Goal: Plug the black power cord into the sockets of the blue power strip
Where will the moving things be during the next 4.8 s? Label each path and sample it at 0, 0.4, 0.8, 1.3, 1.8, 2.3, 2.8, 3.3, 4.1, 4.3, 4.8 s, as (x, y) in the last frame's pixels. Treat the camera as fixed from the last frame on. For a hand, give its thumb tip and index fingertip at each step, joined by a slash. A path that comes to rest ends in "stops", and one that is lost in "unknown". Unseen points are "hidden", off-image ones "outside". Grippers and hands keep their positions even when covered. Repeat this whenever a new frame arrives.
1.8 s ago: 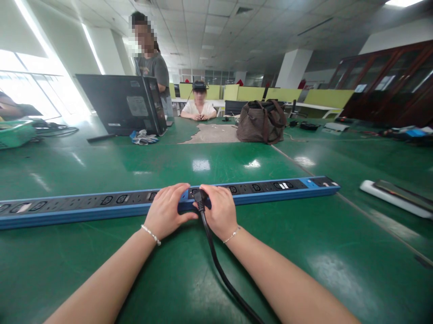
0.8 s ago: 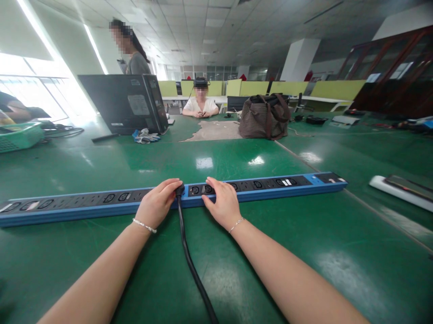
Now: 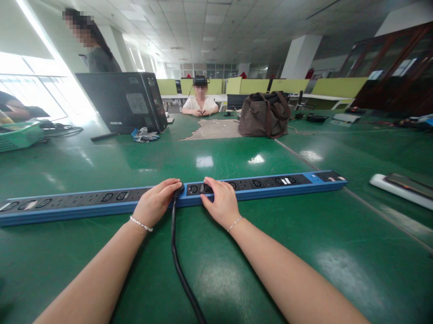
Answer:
black power cord with plug: (177, 193) (177, 193) (176, 195) (176, 194) (177, 194) (177, 192) (177, 191) (208, 175) (221, 187) stops
left hand: (172, 192)/(182, 186) (172, 193)/(180, 188) (172, 198)/(175, 183) (175, 197)/(176, 186) (176, 201)/(177, 185) (175, 199)/(177, 185) (175, 199)/(177, 185) (182, 202)/(175, 184) stops
right hand: (203, 194)/(203, 180) (204, 195)/(203, 181) (178, 202)/(174, 185) (175, 197)/(173, 188) (179, 193)/(173, 190) (177, 194)/(175, 186) (177, 193)/(176, 184) (202, 178)/(201, 166) (217, 188)/(214, 179) stops

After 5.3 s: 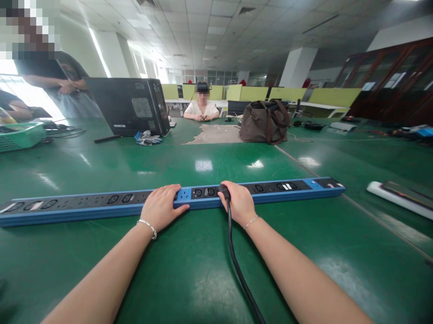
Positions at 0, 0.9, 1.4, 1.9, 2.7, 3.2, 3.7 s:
black power cord with plug: (225, 193) (275, 175) (277, 182) (276, 182) (278, 189) stops
right hand: (220, 192)/(220, 185) (281, 170)/(269, 170) (277, 177)/(271, 178) (271, 181)/(267, 176) (271, 186)/(265, 180) stops

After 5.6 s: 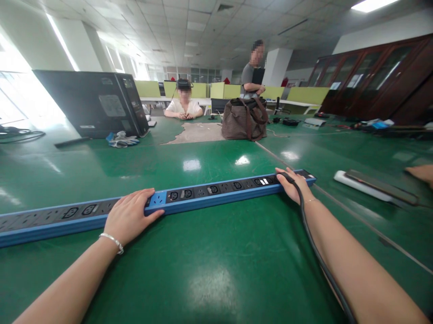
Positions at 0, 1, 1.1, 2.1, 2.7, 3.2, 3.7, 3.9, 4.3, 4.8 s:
black power cord with plug: hidden (287, 176) (302, 167) (296, 173) (296, 175) (296, 175) (297, 175) (306, 168) (296, 171) (286, 174)

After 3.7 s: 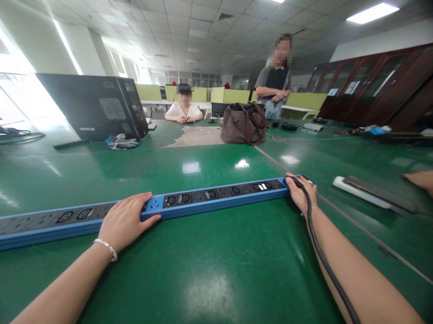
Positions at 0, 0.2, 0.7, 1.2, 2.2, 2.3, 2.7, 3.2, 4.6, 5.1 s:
black power cord with plug: (296, 181) (304, 174) (295, 177) (285, 179) (285, 183) (286, 182) (261, 182) (252, 186) (253, 189) (258, 186)
right hand: (287, 179)/(284, 176) (304, 173)/(297, 169) unknown

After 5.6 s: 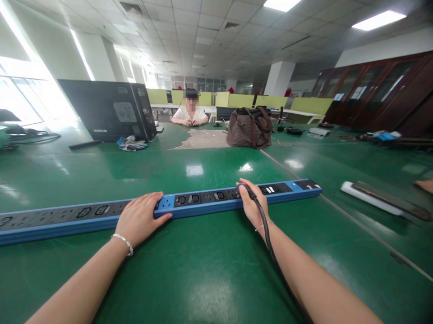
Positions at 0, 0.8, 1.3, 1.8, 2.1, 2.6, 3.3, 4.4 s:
black power cord with plug: (248, 191) (211, 194) (210, 195) (210, 196) (210, 197) (210, 198) (210, 197) (165, 202)
right hand: (242, 186)/(239, 181) (205, 191)/(207, 186) (203, 192)/(206, 185) (204, 192)/(207, 185) (205, 194)/(208, 187) (205, 195)/(208, 187) (204, 196)/(207, 189) (158, 201)/(165, 195)

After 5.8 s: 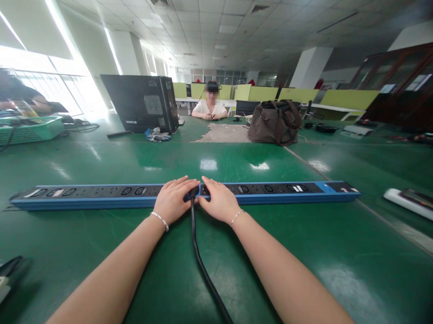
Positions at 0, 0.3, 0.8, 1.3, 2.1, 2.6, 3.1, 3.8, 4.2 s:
black power cord with plug: (192, 193) (193, 191) (193, 192) (192, 192) (140, 186) (147, 191) (147, 191) (147, 191) (132, 182)
left hand: (196, 198)/(199, 183) (197, 193)/(199, 183) (196, 192)/(199, 183) (195, 192)/(199, 184) (146, 188)/(148, 179) (154, 192)/(155, 183) (154, 192)/(153, 182) (153, 193)/(153, 182) (142, 185)/(140, 176)
right hand: (202, 199)/(202, 180) (219, 204)/(216, 185) (216, 202)/(216, 186) stops

